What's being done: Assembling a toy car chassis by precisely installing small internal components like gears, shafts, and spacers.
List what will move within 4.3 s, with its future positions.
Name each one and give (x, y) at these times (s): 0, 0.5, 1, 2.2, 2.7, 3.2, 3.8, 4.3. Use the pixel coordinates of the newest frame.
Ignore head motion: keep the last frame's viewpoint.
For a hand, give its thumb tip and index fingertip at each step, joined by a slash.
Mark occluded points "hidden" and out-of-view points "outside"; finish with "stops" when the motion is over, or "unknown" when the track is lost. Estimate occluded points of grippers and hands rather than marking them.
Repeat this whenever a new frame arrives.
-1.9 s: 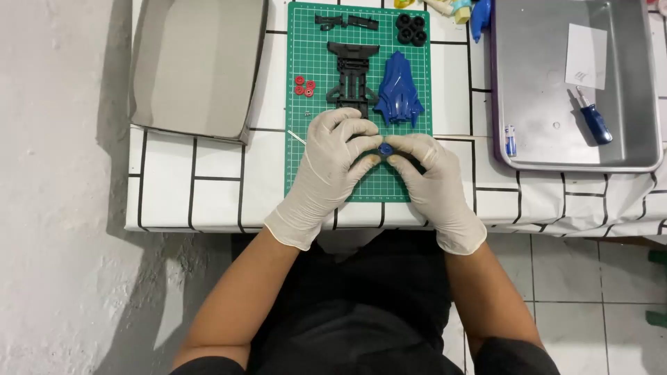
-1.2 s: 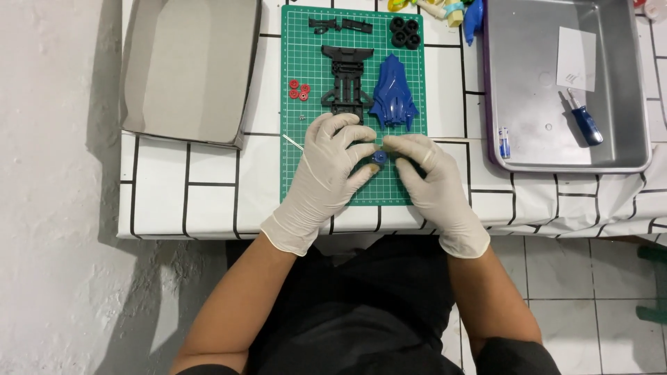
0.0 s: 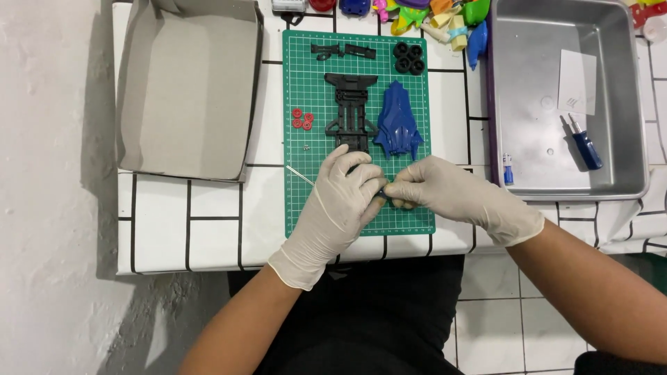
small silver motor with blue end cap: (381, 192) (381, 193) (380, 195) (363, 90) (369, 100) (374, 106) (392, 105) (422, 170)
left hand: (393, 195)/(382, 183) (390, 192)/(381, 181) (393, 200)/(383, 189) (369, 93)/(365, 94) (385, 109)/(377, 100) (386, 119)/(375, 106) (378, 110)/(385, 96) (346, 90)/(362, 72)
right hand: (380, 190)/(397, 210) (380, 193)/(396, 210) (382, 193)/(391, 207) (372, 114)/(387, 89) (389, 111)/(385, 98) (366, 124)/(380, 93) (384, 118)/(396, 88) (416, 183)/(421, 161)

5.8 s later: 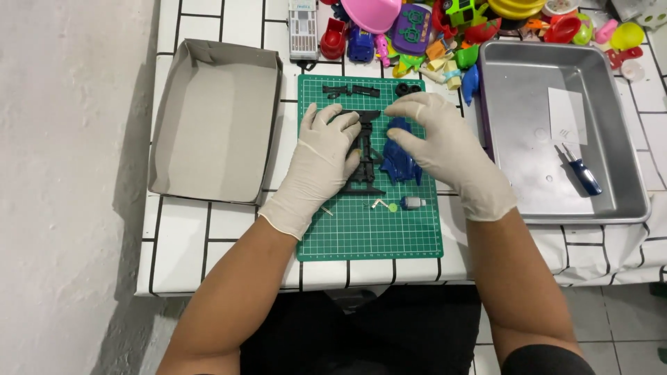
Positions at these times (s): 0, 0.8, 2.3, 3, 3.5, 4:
left hand: (362, 149)/(358, 127) (340, 118)/(343, 99) (307, 125)/(295, 158) (326, 124)/(303, 165) (361, 135)/(356, 101) (355, 132)/(360, 99)
right hand: (392, 133)/(385, 114) (448, 94)/(449, 83) (470, 115)/(474, 140) (424, 131)/(440, 161) (384, 203)/(382, 195) (381, 204)/(383, 201)

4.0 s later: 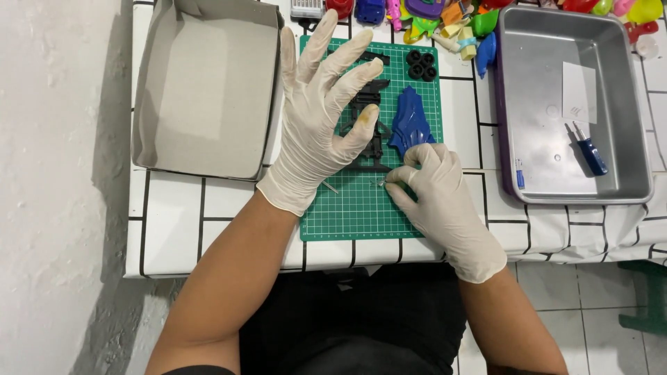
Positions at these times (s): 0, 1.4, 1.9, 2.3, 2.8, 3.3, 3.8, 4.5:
left hand: (373, 103)/(383, 64) (346, 84)/(361, 67) (358, 123)/(347, 95) (357, 125)/(351, 91) (356, 125)/(354, 94) (342, 84)/(340, 46) (329, 71)/(338, 48) (340, 70)/(343, 58)
right hand: (389, 183)/(391, 179) (399, 100)/(403, 101) (378, 102)/(381, 104) (375, 103)/(378, 104) (379, 106)/(378, 99) (426, 58)/(418, 48) (472, 43)/(476, 37) (477, 46)/(480, 40)

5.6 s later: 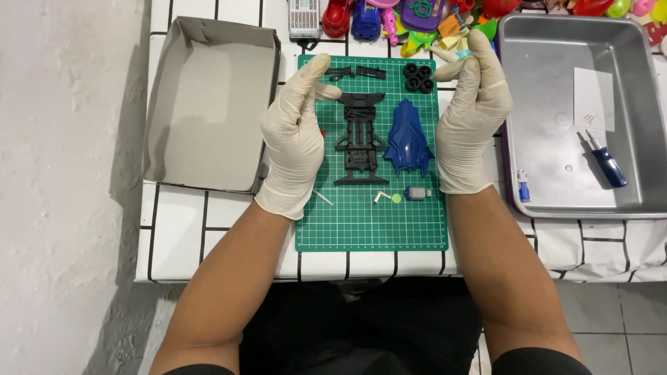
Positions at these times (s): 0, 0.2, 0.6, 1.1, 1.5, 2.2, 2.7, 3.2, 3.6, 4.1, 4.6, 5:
tiny black plastic piece: (353, 74) (353, 74) (353, 74) (353, 74) (353, 74) (354, 73) (363, 95) (369, 95) (370, 103) (364, 107) stops
left hand: (312, 88)/(319, 61) (320, 88)/(324, 62) (315, 90)/(318, 62) (319, 90)/(324, 61) (312, 83)/(323, 53) (312, 84)/(322, 56) (362, 100)/(361, 81) (365, 99)/(365, 91) (365, 103)/(368, 98) (360, 136)/(344, 78) (357, 128)/(348, 75) (352, 124)/(349, 70)
right hand: (472, 64)/(476, 33) (480, 68)/(469, 37) (482, 67)/(478, 32) (444, 65)/(431, 46) (366, 77)/(361, 69) (359, 75)/(360, 71) (365, 98)/(367, 85) (371, 104)/(375, 92) (369, 106)/(371, 99) (366, 108)/(365, 107) stops

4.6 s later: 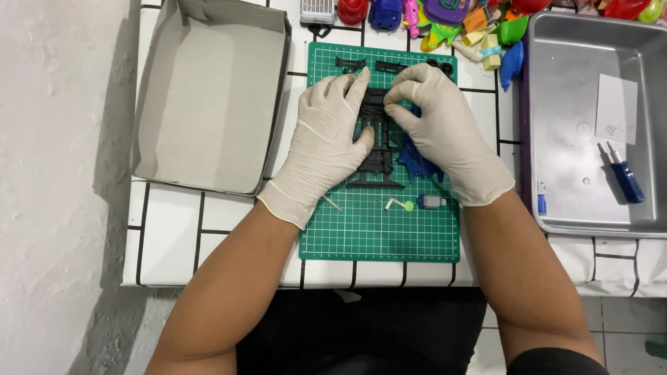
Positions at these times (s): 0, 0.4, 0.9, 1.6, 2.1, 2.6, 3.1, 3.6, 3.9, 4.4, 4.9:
left hand: (372, 129)/(367, 70) (367, 124)/(369, 65) (365, 123)/(370, 61) (361, 120)/(359, 54) (363, 120)/(361, 51) (366, 118)/(362, 49) (367, 118)/(367, 50) (370, 118)/(366, 52) (366, 119)/(362, 53) (366, 123)/(364, 78) (366, 124)/(363, 106)
right hand: (387, 107)/(384, 106) (386, 108)/(385, 106) (383, 108)/(381, 105) (384, 105)/(383, 103) (385, 102)/(385, 100) (385, 102)/(388, 100) (388, 101)/(389, 100) (384, 102)/(387, 98) (388, 105)/(384, 90) (387, 115)/(383, 104) (380, 119)/(383, 116)

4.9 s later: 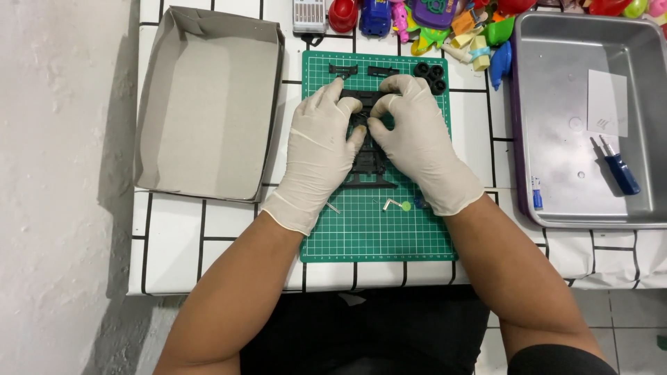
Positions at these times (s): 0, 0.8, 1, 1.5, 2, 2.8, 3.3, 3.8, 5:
black rectangular plastic cover: (382, 71) (382, 71) (382, 71) (382, 71) (382, 71) (384, 71) (392, 64) (377, 77) (380, 101)
left hand: (362, 128)/(358, 110) (361, 130)/(357, 111) (361, 130)/(357, 108) (362, 130)/(357, 106) (362, 131)/(359, 108) (362, 129)/(360, 103) (372, 124)/(361, 74) (383, 110)/(377, 67) (372, 106)/(375, 82)
right hand: (375, 122)/(377, 119) (377, 118)/(379, 121) (378, 117)/(378, 118) (375, 119)/(376, 112) (416, 84)/(412, 66) (395, 79)/(388, 62) (413, 68)/(402, 47) (379, 93)/(380, 76) (394, 113)/(391, 96)

